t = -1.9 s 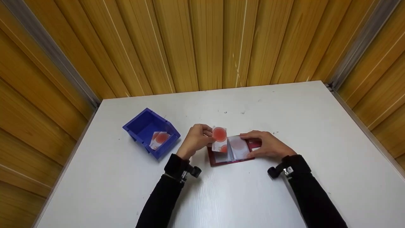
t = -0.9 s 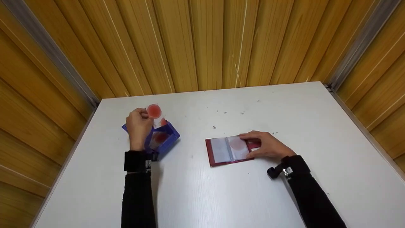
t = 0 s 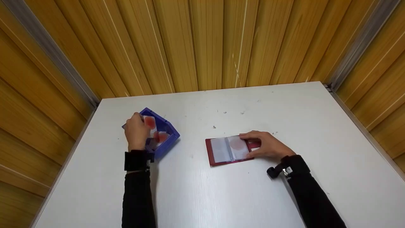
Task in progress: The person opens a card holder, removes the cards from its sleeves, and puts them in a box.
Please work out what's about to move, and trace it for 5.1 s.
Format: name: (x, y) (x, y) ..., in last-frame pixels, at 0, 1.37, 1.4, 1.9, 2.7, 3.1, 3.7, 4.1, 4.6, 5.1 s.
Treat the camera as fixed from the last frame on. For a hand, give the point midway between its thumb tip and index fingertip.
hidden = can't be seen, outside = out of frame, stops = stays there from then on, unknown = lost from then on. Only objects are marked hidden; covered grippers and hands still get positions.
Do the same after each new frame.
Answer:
white card with red circles: (150, 126) (161, 135) (161, 135) (161, 136) (158, 138) stops
left hand: (148, 124) (159, 134) (159, 134) (159, 134) (178, 115) (222, 149) (223, 154) (224, 151) (221, 133) (225, 152)
right hand: (246, 149) (246, 149) (246, 149) (246, 149) (246, 148) (245, 149) (244, 144) (243, 140) (231, 146) (237, 152)

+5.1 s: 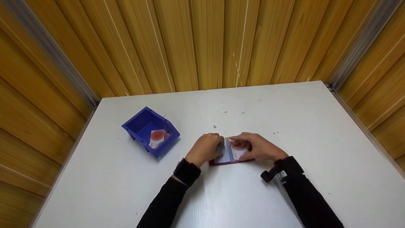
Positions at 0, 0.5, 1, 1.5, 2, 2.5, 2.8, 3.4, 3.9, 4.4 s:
white card with red circles: (239, 151) (239, 151) (239, 151) (239, 148) (241, 147) (239, 147) (237, 147) (227, 146) (214, 130) (211, 127)
left hand: (225, 152) (228, 150) (235, 149) (234, 146) (242, 151) (240, 151) (238, 151) (227, 150) (214, 134) (210, 131)
right hand: (237, 151) (245, 150) stops

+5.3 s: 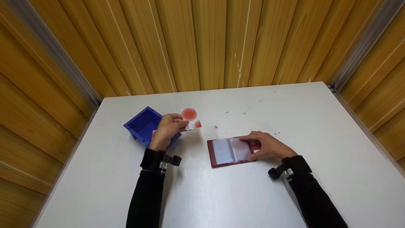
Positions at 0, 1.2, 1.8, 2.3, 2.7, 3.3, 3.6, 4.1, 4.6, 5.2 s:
white card with red circles: (191, 118) (150, 124) (160, 132) (164, 135) (165, 134) (166, 134) (159, 137) stops
left hand: (191, 123) (147, 128) (158, 135) (163, 135) (163, 134) (165, 135) (161, 127) (206, 132) (225, 157) (227, 143)
right hand: (247, 152) (247, 151) (247, 151) (247, 151) (247, 151) (246, 151) (246, 152) (247, 152) (245, 147) (236, 144)

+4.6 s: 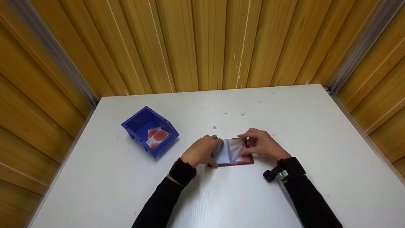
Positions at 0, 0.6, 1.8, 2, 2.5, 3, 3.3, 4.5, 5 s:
white card with red circles: hidden (239, 151) (239, 151) (239, 151) (239, 149) (239, 149) (239, 149) (231, 148) (221, 147)
left hand: (223, 158) (226, 143) (236, 148) (236, 149) (236, 146) (237, 148) (237, 152) (231, 150) (222, 148)
right hand: (243, 147) (234, 145) (242, 153) stops

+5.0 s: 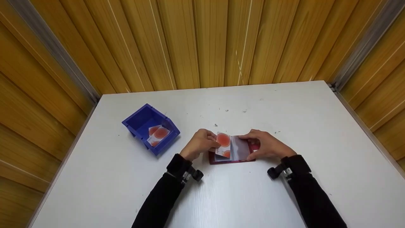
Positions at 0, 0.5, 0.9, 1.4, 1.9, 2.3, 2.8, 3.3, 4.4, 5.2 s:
white card with red circles: (223, 144) (216, 130) (172, 106) (142, 114) (152, 125) (160, 132) (163, 132) stops
left hand: (223, 146) (214, 132) (170, 110) (139, 115) (151, 126) (155, 129) (158, 127) (165, 110) (222, 155) (224, 152)
right hand: (246, 151) (246, 151) (246, 151) (246, 151) (245, 151) (246, 151) (245, 151) (245, 151) (242, 145) (234, 150)

